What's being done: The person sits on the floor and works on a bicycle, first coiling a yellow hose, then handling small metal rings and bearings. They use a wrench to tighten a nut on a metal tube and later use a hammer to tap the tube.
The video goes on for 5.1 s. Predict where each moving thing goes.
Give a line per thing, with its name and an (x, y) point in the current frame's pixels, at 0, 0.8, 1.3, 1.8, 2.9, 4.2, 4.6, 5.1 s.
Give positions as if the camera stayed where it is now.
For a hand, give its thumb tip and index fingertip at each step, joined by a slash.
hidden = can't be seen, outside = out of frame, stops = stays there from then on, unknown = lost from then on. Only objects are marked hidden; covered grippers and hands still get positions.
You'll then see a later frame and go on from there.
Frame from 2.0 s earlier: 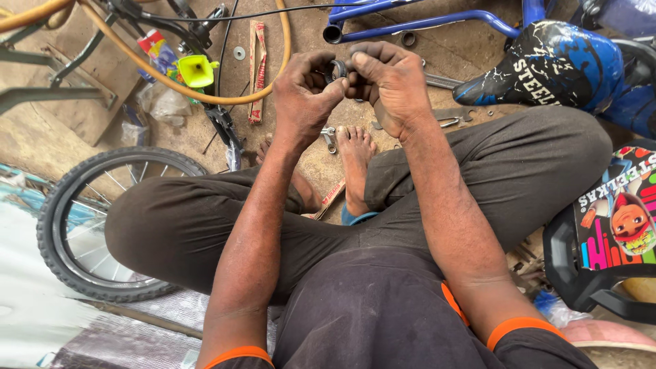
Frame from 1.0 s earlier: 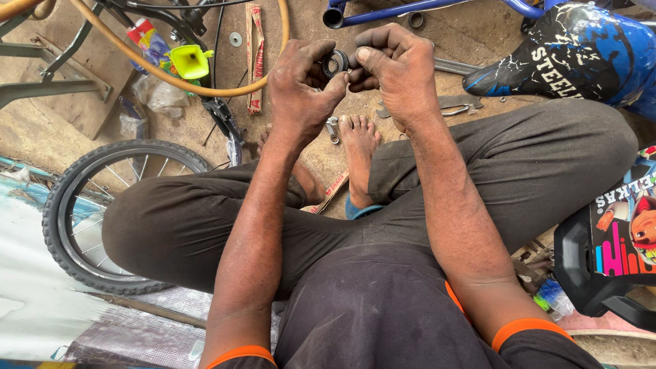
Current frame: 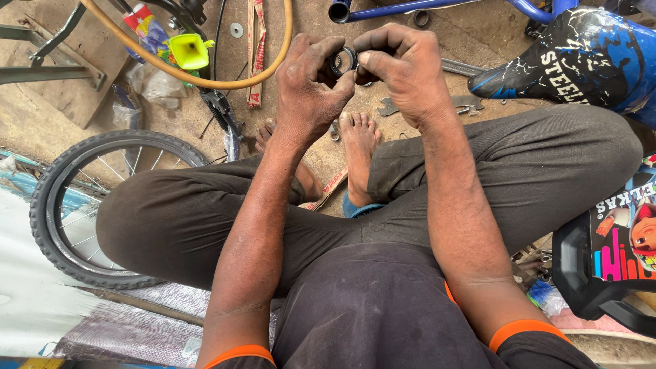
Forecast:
black metal bearing cup ring: (343, 60) (311, 29) (315, 20) (318, 36) (352, 37) (352, 43) (353, 46) (360, 48)
left hand: (348, 72)/(342, 41) (321, 40)/(308, 9) (324, 35)/(308, 3) (328, 54)/(310, 12) (356, 50)/(342, 10) (361, 57)/(351, 18) (365, 60)/(352, 20) (369, 65)/(361, 22)
right hand: (364, 56)/(358, 45) outside/(454, 5) (352, 46)/(356, 41) (355, 28)/(355, 39) (388, 16)/(383, 16) (374, 38)/(374, 38) (376, 38)/(375, 30) (378, 43)/(376, 33)

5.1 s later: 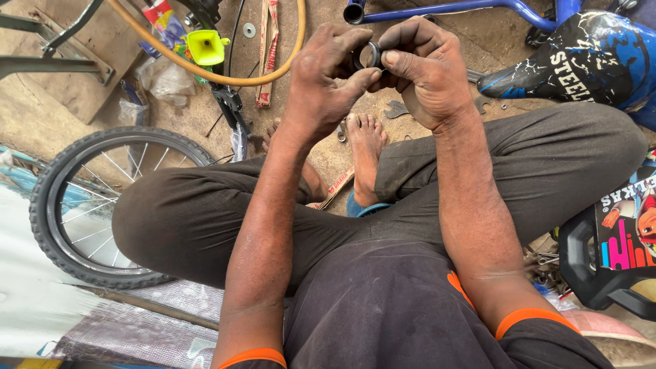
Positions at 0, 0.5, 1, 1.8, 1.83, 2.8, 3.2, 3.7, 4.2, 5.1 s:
left hand: (376, 74)/(370, 33) (377, 76)/(369, 34) (375, 74)/(369, 33) (370, 80)/(367, 37) (369, 80)/(366, 37) (360, 92)/(371, 45) (353, 74)/(366, 41) (351, 60)/(367, 41) (344, 43)/(360, 21) (353, 50)/(379, 32)
right hand: (386, 53)/(384, 44) (390, 51)/(388, 41) (388, 51)/(386, 35) (385, 57)/(383, 36) (378, 64)/(381, 40) (360, 97)/(374, 51) (364, 86)/(379, 54) (365, 75)/(374, 54) (371, 60)/(377, 41) (385, 53)/(382, 57)

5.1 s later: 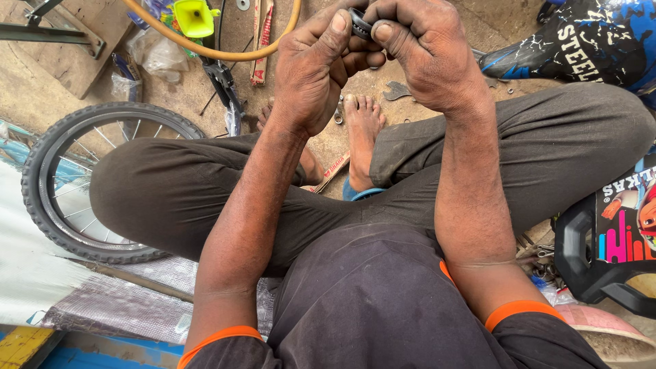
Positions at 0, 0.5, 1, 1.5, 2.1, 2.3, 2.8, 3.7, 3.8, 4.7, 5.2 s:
black metal bearing cup ring: (360, 25) (358, 25) (363, 26) (385, 32) (390, 34) (390, 31) (398, 32) (380, 20) stops
left hand: (336, 22)/(367, 4) (329, 18)/(361, 0) (355, 35)/(346, 1) (381, 60)/(378, 11) (392, 59)/(382, 23) (397, 57)/(379, 9) (403, 57)/(387, 15) (346, 15)/(375, 1) (348, 14)/(378, 4) (385, 49)/outside (385, 50)/outside
right hand: (373, 27)/(371, 33) (375, 22)/(365, 25) (369, 40)/(373, 11) (381, 63)/(386, 26) (391, 49)/(397, 17) (402, 49)/(403, 16) (404, 33)/(404, 12) (392, 24)/outside (392, 29)/(390, 4) (398, 42)/(397, 21) (400, 40)/(398, 21)

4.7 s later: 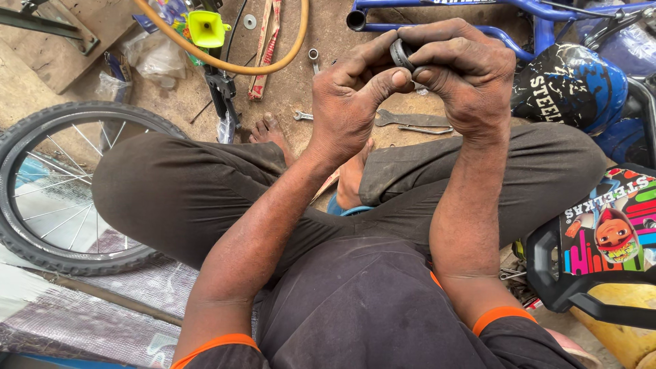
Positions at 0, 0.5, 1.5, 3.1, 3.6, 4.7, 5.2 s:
black metal bearing cup ring: (403, 56) (402, 55) (194, 31) (190, 114) (192, 107) (286, 82) (301, 88)
left hand: (401, 77)/(398, 35) (402, 78)/(397, 35) (192, 66)/(189, 3) (180, 141)/(188, 92) (179, 131)/(193, 85) (268, 87)/(280, 58) (287, 89)/(296, 67)

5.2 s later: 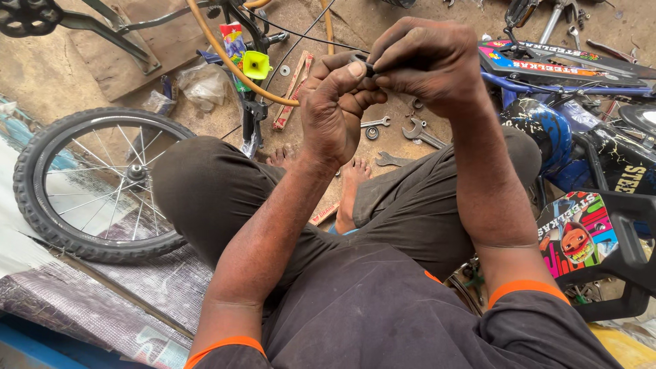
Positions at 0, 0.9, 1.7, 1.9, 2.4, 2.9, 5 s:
black metal bearing cup ring: (363, 68) (379, 69) (379, 70) (375, 66) (378, 66) (381, 67) (267, 105)
left hand: (349, 69)/(355, 59) (371, 71)/(379, 58) (367, 72)/(375, 59) (364, 69)/(371, 55) (365, 73)/(373, 58) (365, 72)/(375, 59) (254, 118)/(260, 96)
right hand: (376, 79)/(383, 70) (392, 81)/(390, 55) (390, 80)/(389, 53) (389, 71)/(392, 54) (394, 69)/(393, 57) (393, 76)/(390, 56) unknown

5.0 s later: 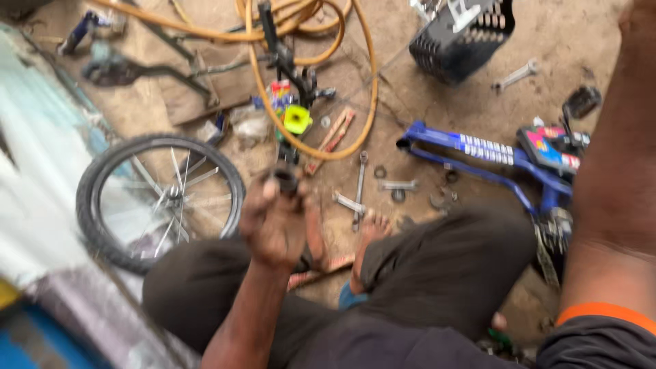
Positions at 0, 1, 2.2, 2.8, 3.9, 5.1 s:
black metal bearing cup ring: (284, 181) (89, 238) (76, 275) (109, 186) (151, 149) (183, 152)
bicycle fork with wrapped legs: hidden (392, 109) (270, 217) (279, 213) (285, 201) (286, 199)
left hand: (268, 194)/(280, 170) (74, 256)/(80, 231) (54, 303)/(39, 266) (93, 212)/(111, 171) (148, 174)/(150, 134) (179, 171)/(174, 143)

